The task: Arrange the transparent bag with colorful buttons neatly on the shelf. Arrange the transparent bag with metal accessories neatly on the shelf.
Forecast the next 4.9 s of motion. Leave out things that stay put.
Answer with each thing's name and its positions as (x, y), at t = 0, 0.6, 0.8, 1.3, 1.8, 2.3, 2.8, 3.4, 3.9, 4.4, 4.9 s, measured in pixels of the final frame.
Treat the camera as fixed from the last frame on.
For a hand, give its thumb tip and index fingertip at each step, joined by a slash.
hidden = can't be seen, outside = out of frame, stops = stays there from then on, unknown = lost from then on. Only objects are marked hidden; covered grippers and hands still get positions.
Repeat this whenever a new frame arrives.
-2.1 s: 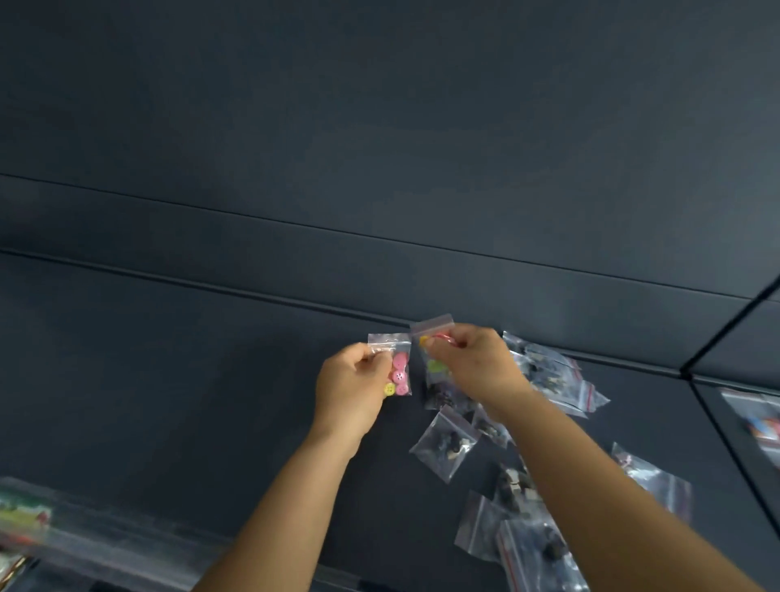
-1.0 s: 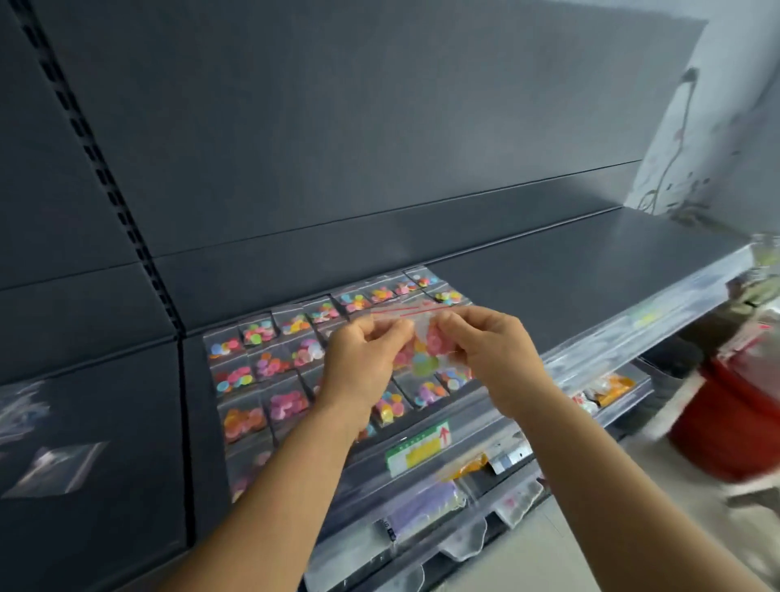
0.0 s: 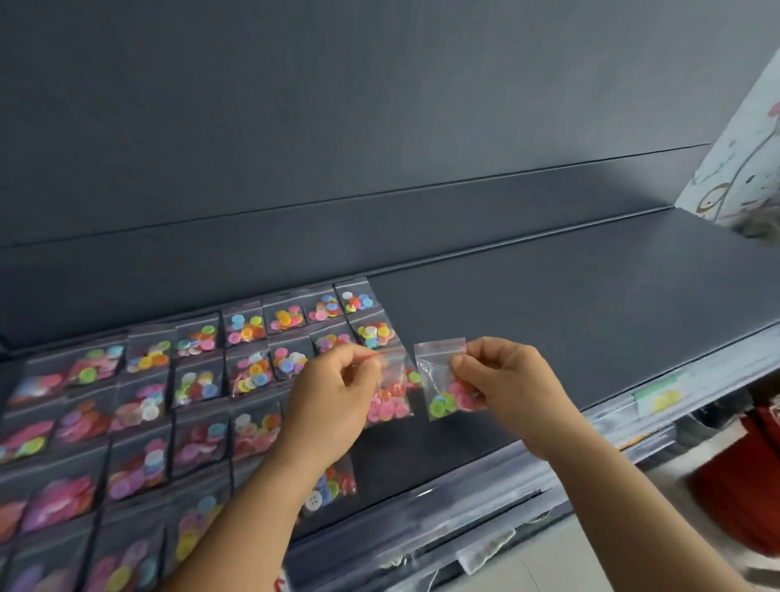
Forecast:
clear bag of pink, orange and yellow buttons: (390, 391) (385, 444) (395, 444) (391, 448) (377, 448) stops
clear bag of green and pink buttons: (446, 382) (427, 429) (422, 434) (422, 431) hidden hidden hidden hidden hidden hidden (427, 429)
clear bag of dark metal accessories: hidden (372, 395) outside hidden hidden hidden hidden hidden outside outside (252, 325)
clear bag of pinkish silver metal accessories: outside outside outside outside outside outside outside outside outside outside (283, 343)
left hand: (380, 355)/(390, 364) (371, 410)/(351, 375) (394, 437)/(387, 404) (402, 446)/(390, 408) (346, 458)/(314, 397) outside outside outside outside outside (234, 331)/(233, 309)
right hand: (453, 360)/(451, 379) (431, 394)/(425, 379) (427, 424)/(407, 417) (421, 435)/(414, 433) (361, 445)/(342, 392) outside outside outside outside outside (273, 318)/(271, 332)

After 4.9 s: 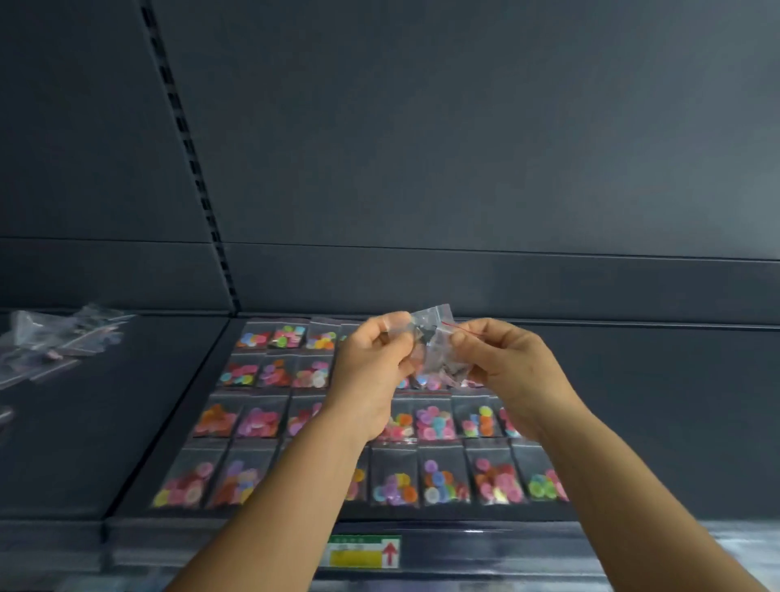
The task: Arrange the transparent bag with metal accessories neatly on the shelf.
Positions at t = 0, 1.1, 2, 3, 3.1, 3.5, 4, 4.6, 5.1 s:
clear bag of dark metal accessories: (424, 336) (556, 333) (596, 349) (589, 343) (589, 343) (591, 338) (580, 336) stops
clear bag of pinkish silver metal accessories: (448, 355) (598, 340) (635, 350) (607, 341) (607, 341) (606, 338) (613, 338) stops
left hand: (409, 336)/(414, 320) (564, 320)/(576, 320) (592, 328)/(608, 329) (598, 338)/(587, 324) (599, 339)/(587, 326) (603, 339)/(588, 325) (563, 369)/(532, 332) outside/(246, 515) outside
right hand: (446, 334)/(444, 344) (588, 318)/(591, 323) (643, 339)/(653, 352) (612, 342)/(605, 336) (613, 341)/(606, 337) (612, 342)/(606, 333) (578, 383)/(571, 340) (311, 581)/(309, 483) outside/(18, 552)

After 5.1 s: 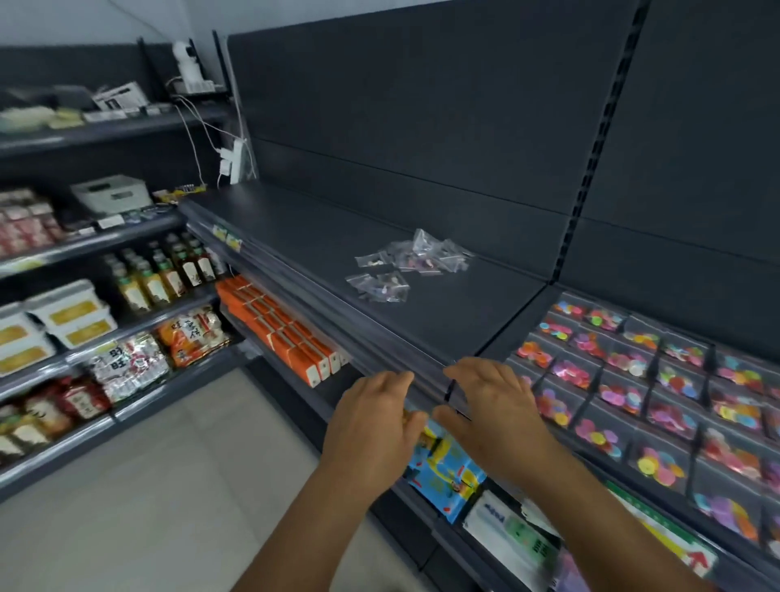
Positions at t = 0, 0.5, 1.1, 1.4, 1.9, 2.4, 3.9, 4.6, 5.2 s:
clear bag of silver metal accessories: hidden hidden (376, 282) (384, 264) (463, 294) (744, 429) outside outside outside
clear bag of bronze metal accessories: hidden hidden (398, 286) (410, 274) (486, 292) outside outside outside outside
left hand: (424, 401)/(411, 357) (375, 301)/(367, 278) (379, 284)/(369, 282) (377, 264)/(377, 265) (469, 272)/(472, 282) outside/(779, 420) outside outside outside
right hand: (431, 401)/(441, 356) (393, 303)/(398, 287) (394, 287)/(401, 286) (410, 270)/(411, 266) (491, 269)/(476, 266) outside outside outside outside

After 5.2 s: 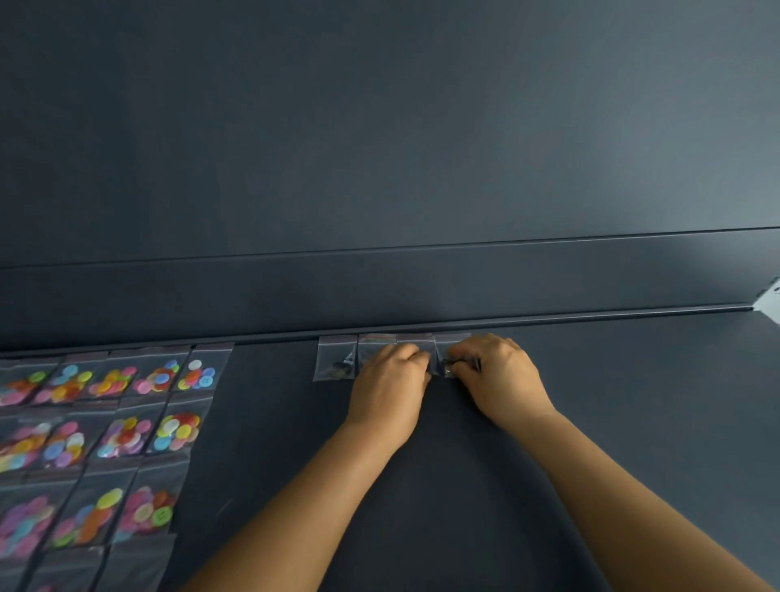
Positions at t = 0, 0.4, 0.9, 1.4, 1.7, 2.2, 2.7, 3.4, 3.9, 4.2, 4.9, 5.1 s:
left hand: (426, 365)/(426, 349) (433, 361)/(426, 347) (405, 396)/(384, 350) outside outside outside outside outside outside outside outside outside
right hand: (460, 360)/(449, 361) (458, 352)/(449, 355) (414, 393)/(414, 357) outside/(67, 512) outside outside outside outside outside outside outside outside

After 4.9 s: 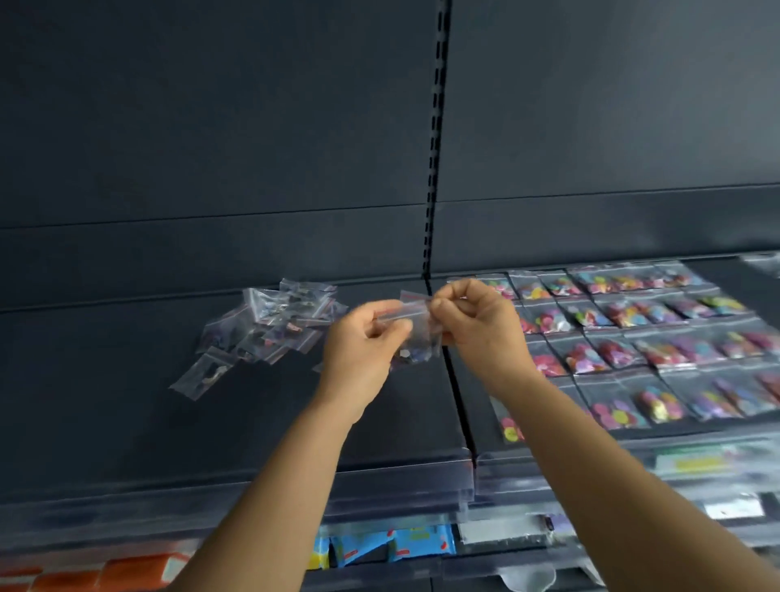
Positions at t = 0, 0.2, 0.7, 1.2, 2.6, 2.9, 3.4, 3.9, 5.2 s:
clear bag of shiny metal accessories: (408, 336) (512, 332) outside outside outside outside outside outside outside
clear bag of small metal accessories: (422, 321) (530, 330) outside outside outside outside outside outside outside
left hand: (404, 321)/(407, 304) (504, 313)/(511, 313) outside outside outside outside outside outside outside/(753, 487)
right hand: (434, 302)/(434, 307) (531, 302)/(534, 306) outside outside outside outside outside outside outside/(750, 453)

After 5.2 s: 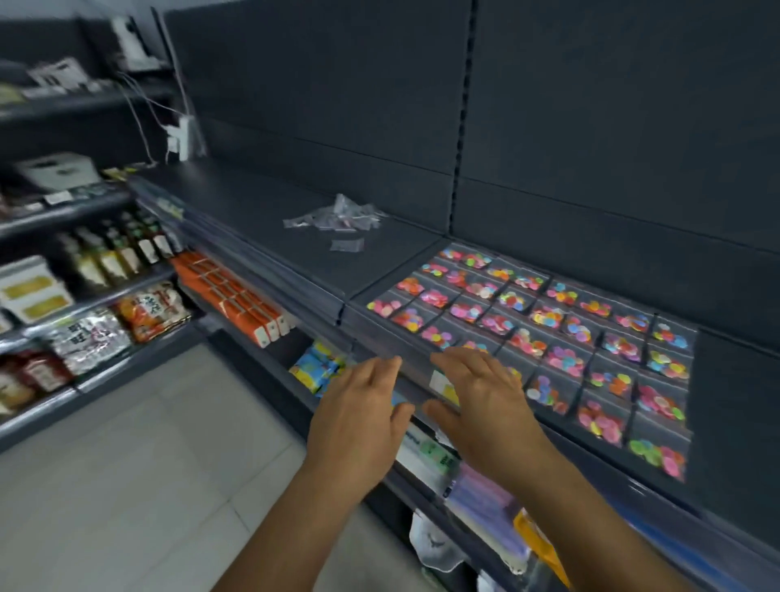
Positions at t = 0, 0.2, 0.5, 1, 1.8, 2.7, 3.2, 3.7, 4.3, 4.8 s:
clear bag of grey metal clasps: (347, 245) (347, 245) (347, 245) (347, 245) (335, 247) (372, 229) (473, 276) (723, 452) outside outside
clear bag of pale metal hooks: (297, 222) (297, 222) (297, 222) (297, 222) (311, 232) (346, 224) (454, 267) (663, 415) outside outside
left hand: (413, 392)/(397, 340) (355, 359)/(342, 313) (323, 298)/(313, 263) (322, 242)/(319, 220) (302, 224)/(300, 215) (347, 221)/(346, 217) (464, 256)/(463, 261) (704, 397)/(713, 397) outside outside
right hand: (420, 396)/(429, 344) (361, 360)/(370, 316) (326, 296)/(334, 265) (339, 247)/(344, 230) (331, 238)/(339, 232) (364, 222)/(360, 216) (465, 254)/(459, 249) (729, 405)/(713, 399) outside outside

